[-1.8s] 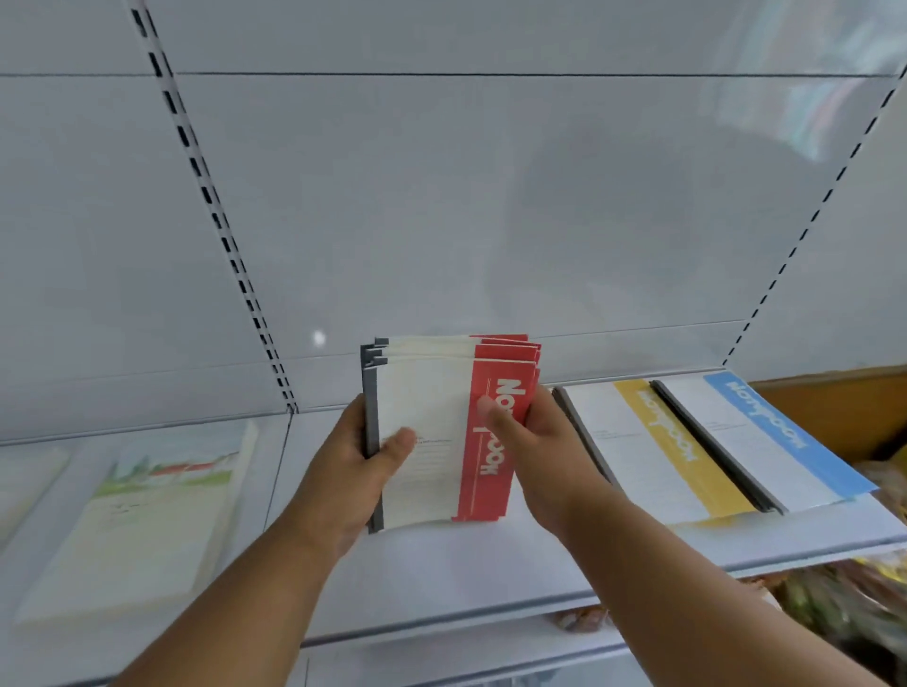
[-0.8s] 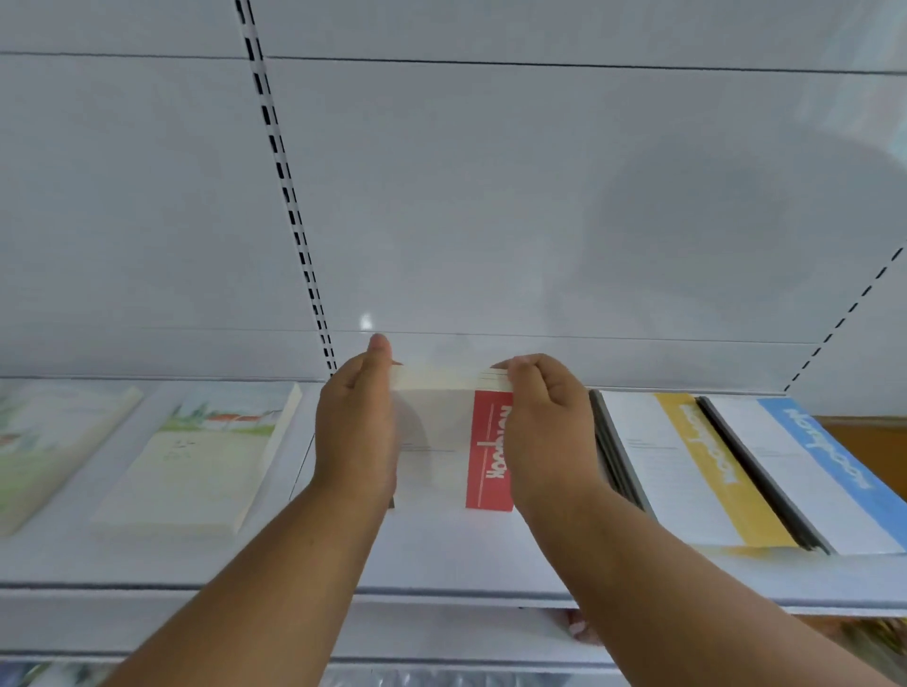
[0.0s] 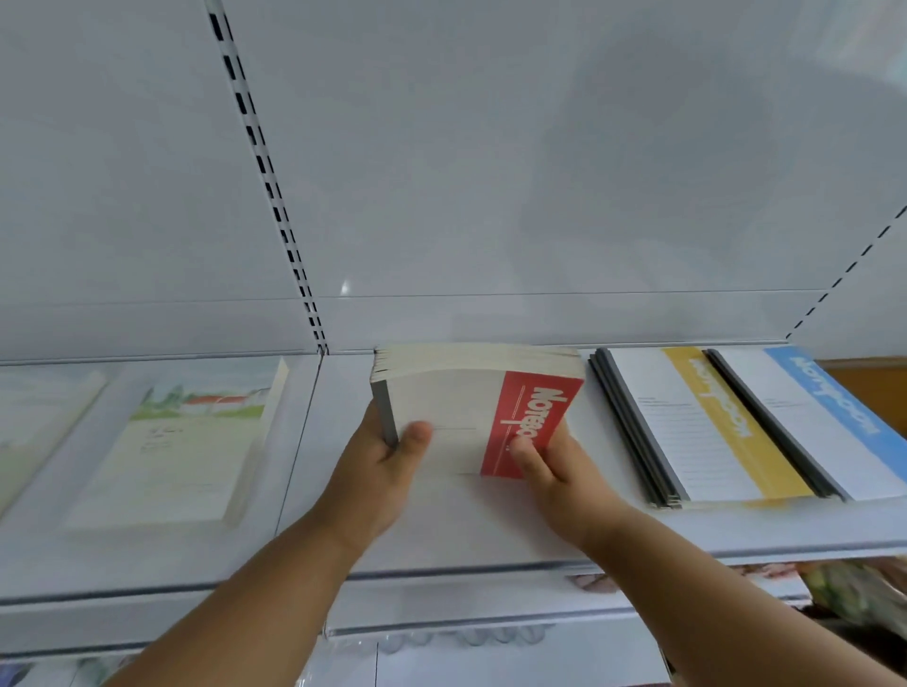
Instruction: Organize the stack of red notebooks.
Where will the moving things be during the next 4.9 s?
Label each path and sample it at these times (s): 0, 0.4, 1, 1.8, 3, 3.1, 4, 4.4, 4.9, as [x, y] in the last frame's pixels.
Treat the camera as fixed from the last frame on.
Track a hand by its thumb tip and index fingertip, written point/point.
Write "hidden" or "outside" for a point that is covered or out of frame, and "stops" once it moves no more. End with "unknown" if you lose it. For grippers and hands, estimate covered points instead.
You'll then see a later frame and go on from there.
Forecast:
stack of red notebooks: [471, 414] [468, 415] [476, 410] [476, 411] [407, 418] [396, 431] [374, 443] stops
left hand: [434, 411]/[430, 394] [414, 458]/[422, 425] [416, 452]/[429, 417] [405, 442]/[415, 414] [348, 432]/[353, 438] [340, 441]/[339, 446] [310, 534]/[327, 424] [311, 531]/[327, 432] [299, 530]/[327, 449]
right hand: [510, 436]/[504, 413] [512, 450]/[511, 429] [515, 443]/[511, 421] [513, 443]/[508, 423] [449, 401]/[455, 421] [432, 415]/[443, 436] [397, 538]/[425, 450] [404, 541]/[428, 450] [405, 535]/[421, 449]

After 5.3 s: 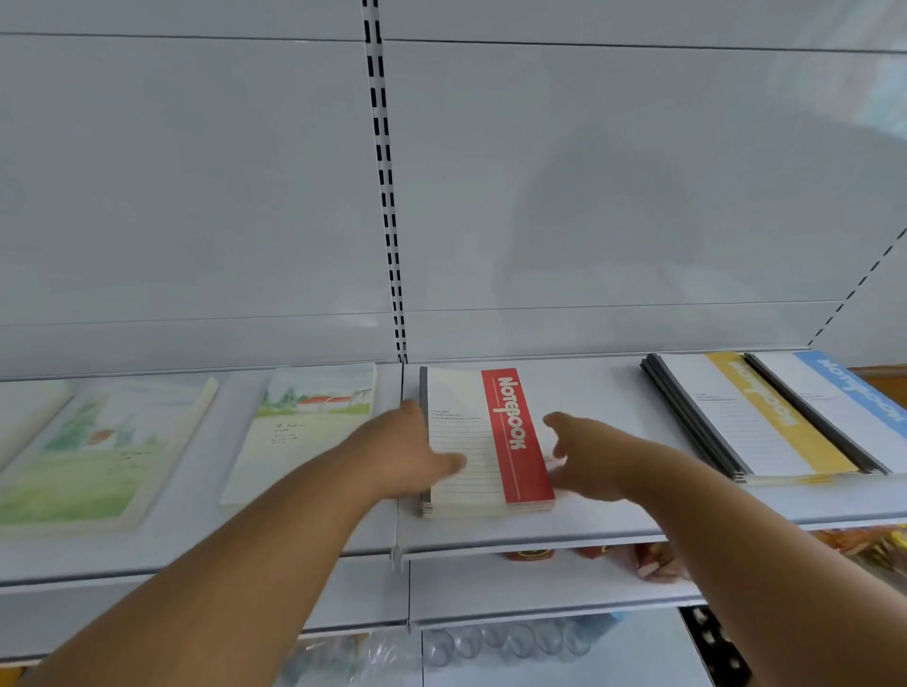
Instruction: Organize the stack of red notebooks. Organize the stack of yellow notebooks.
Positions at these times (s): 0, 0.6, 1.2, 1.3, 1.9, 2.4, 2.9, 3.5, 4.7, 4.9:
stack of red notebooks: [480, 438] [477, 434] [462, 429] stops
stack of yellow notebooks: [738, 414] [738, 414] [738, 414] [738, 414] [754, 413] [750, 376] [785, 385] [806, 379] [709, 402] [706, 397]
left hand: [463, 461]/[445, 424] [414, 428]/[416, 424] [556, 404]/[547, 398] [615, 413]/[605, 406] [708, 375]/[690, 386] [722, 353]/[699, 335] [781, 332]/[716, 298] [728, 290]/[729, 315] [672, 436]/[685, 414] [670, 440]/[657, 414]
right hand: [539, 478]/[542, 425] [515, 415]/[529, 422] [658, 385]/[661, 394] [707, 386]/[708, 383] [749, 414]/[748, 398] [785, 337]/[758, 344] [821, 334]/[806, 329] [896, 288]/[794, 306] [755, 438]/[748, 436] [754, 436]/[758, 418]

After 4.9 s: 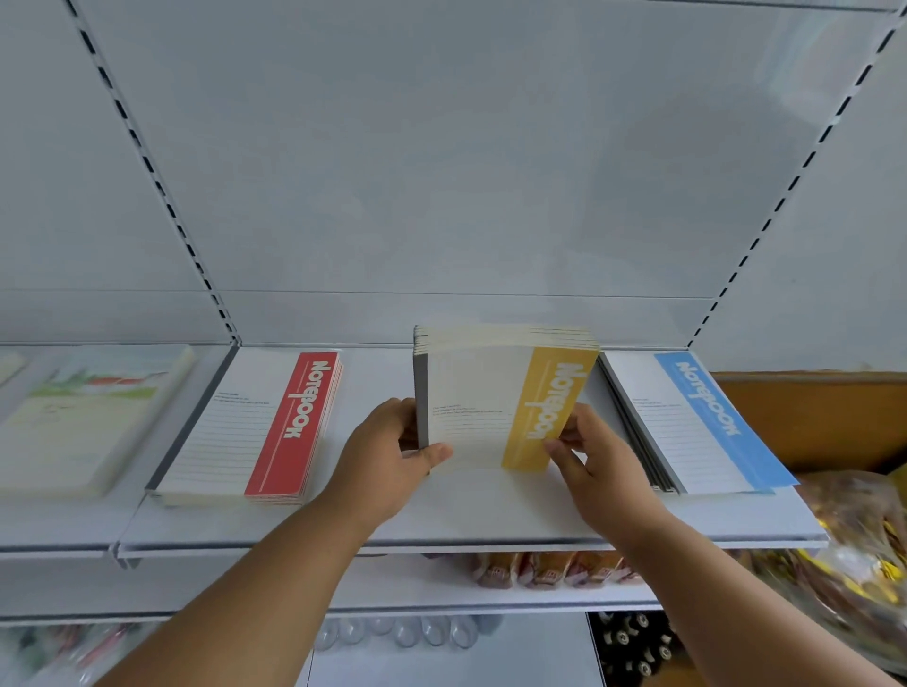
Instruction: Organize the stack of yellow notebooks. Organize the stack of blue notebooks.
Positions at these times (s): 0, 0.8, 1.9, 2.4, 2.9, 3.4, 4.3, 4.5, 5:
stack of yellow notebooks: [497, 399] [452, 429] [451, 430] [448, 429] [439, 426] stops
stack of blue notebooks: [690, 421] [690, 421] [690, 421] [690, 421] [690, 421] [693, 418] [731, 395] [737, 397] [729, 397]
left hand: [448, 444]/[441, 415] [415, 447]/[391, 445] [377, 429]/[384, 431] [388, 422]/[383, 407] [617, 413]/[603, 400] [659, 379]/[647, 376] [686, 385]/[642, 331] [691, 386]/[647, 328] [667, 384]/[639, 342]
right hand: [549, 444]/[539, 426] [504, 447]/[511, 465] [495, 425]/[504, 431] [493, 418]/[509, 430] [663, 385]/[661, 371] [720, 370]/[712, 353] [820, 371]/[812, 325] [832, 349]/[787, 317] [817, 346]/[783, 322]

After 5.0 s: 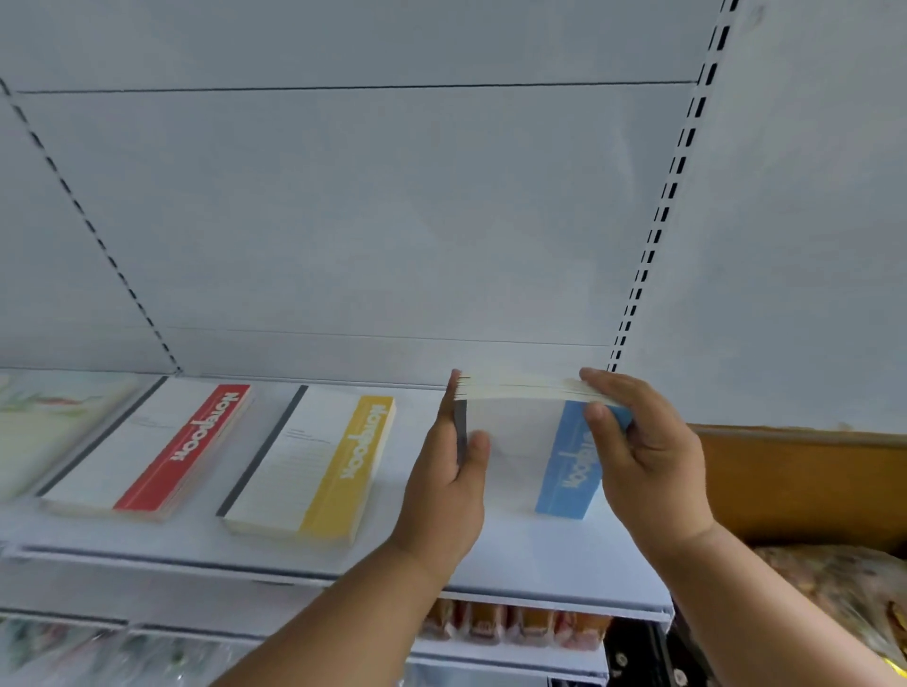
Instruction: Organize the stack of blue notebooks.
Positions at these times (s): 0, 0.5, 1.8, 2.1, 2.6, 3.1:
stack of blue notebooks: [531, 448] [534, 449] [518, 476] stops
left hand: [477, 431]/[466, 388] [472, 468]/[473, 433] [461, 481]/[441, 481] [462, 478]/[447, 486] [461, 544]/[476, 445] [463, 542]/[474, 447]
right hand: [593, 400]/[584, 375] [577, 473]/[575, 437] [553, 475]/[571, 478] [550, 479]/[572, 479] [558, 566]/[560, 483] [557, 562]/[560, 473]

